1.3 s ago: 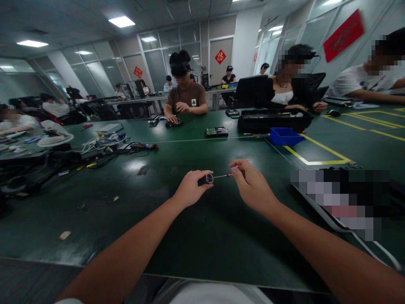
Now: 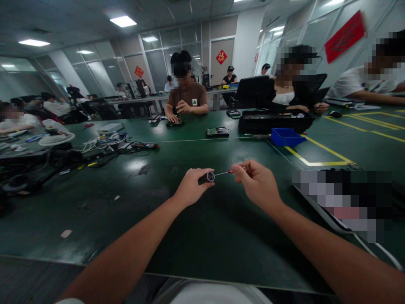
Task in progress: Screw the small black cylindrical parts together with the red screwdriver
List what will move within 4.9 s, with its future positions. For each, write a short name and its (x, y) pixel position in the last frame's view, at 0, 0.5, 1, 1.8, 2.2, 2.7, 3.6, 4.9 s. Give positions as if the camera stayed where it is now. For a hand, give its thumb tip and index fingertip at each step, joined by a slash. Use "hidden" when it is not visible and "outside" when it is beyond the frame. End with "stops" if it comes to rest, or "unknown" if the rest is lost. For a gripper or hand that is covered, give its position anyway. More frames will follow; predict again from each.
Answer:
small red screwdriver: (230, 171) (231, 175) (229, 175) (232, 170) (230, 173) (230, 175) (232, 171) (236, 164)
small black cylindrical part: (207, 178) (209, 181) (207, 179) (209, 178) (208, 179) (207, 179) (206, 177) (198, 173)
left hand: (213, 184)/(215, 172) (214, 187)/(216, 175) (212, 185)/(214, 172) (215, 186)/(217, 173) (214, 185)/(215, 173) (213, 186)/(215, 173) (211, 183)/(213, 171) (204, 173)/(209, 173)
right hand: (233, 166)/(232, 170) (231, 167)/(231, 174) (232, 169)/(230, 169) (240, 160)/(236, 164) (231, 169)/(230, 171) (233, 169)/(228, 164) (240, 158)/(238, 164) (244, 158)/(240, 160)

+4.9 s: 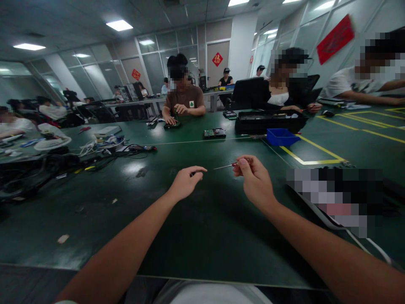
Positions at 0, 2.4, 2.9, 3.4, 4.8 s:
small red screwdriver: (232, 165) (229, 166) (229, 166) (229, 167) (228, 173)
small black cylindrical part: hidden hidden hidden (60, 186) (205, 182)
right hand: (240, 158)/(236, 161) (236, 159)/(231, 162) (236, 159)/(232, 162) (237, 160)/(232, 163) (233, 166)/(230, 168)

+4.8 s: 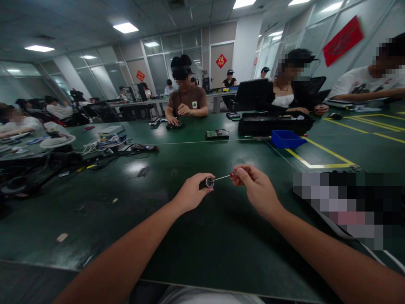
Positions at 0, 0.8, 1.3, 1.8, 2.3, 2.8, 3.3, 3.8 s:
small black cylindrical part: (207, 183) (206, 181) (206, 180) (207, 181) (206, 181) (207, 182) (206, 182) (195, 170)
small round insert: hidden hidden hidden hidden hidden (212, 183) (213, 183) (202, 188)
left hand: (212, 189)/(215, 178) (212, 186)/(214, 177) (211, 186)/(213, 175) (212, 186)/(214, 174) (211, 186)/(213, 175) (211, 188)/(213, 176) (211, 188)/(213, 176) (201, 174)/(201, 166)

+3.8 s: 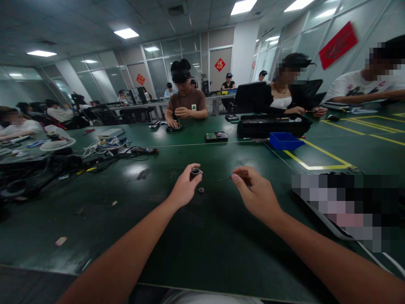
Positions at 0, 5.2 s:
small red screwdriver: (232, 177) (226, 184)
right hand: (233, 175)/(232, 173) (225, 183)/(223, 181)

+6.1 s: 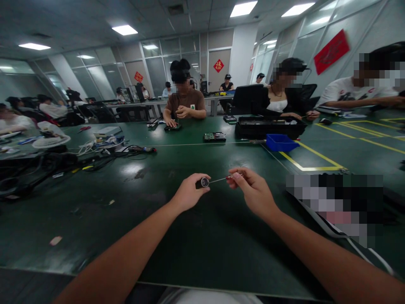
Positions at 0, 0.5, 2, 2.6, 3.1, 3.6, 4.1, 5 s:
right hand: (233, 173)/(228, 173) (232, 173)/(229, 173) (232, 177)/(226, 175) (238, 167)/(234, 173) (233, 173)/(229, 175) (231, 174)/(227, 176) (232, 173)/(228, 175) (236, 173)/(232, 174)

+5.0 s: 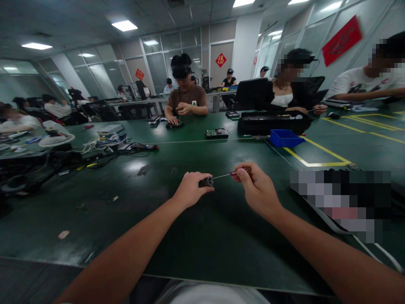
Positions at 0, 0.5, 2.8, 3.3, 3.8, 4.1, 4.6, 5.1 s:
small black cylindrical part: hidden hidden hidden hidden (89, 185) (177, 179) (209, 181) (209, 181)
right hand: (238, 169)/(234, 170) (237, 169)/(234, 171) (233, 170)/(230, 172) (233, 170)/(230, 172) (233, 170)/(230, 173) (234, 170)/(232, 173) (246, 165)/(241, 166) (239, 169)/(236, 170)

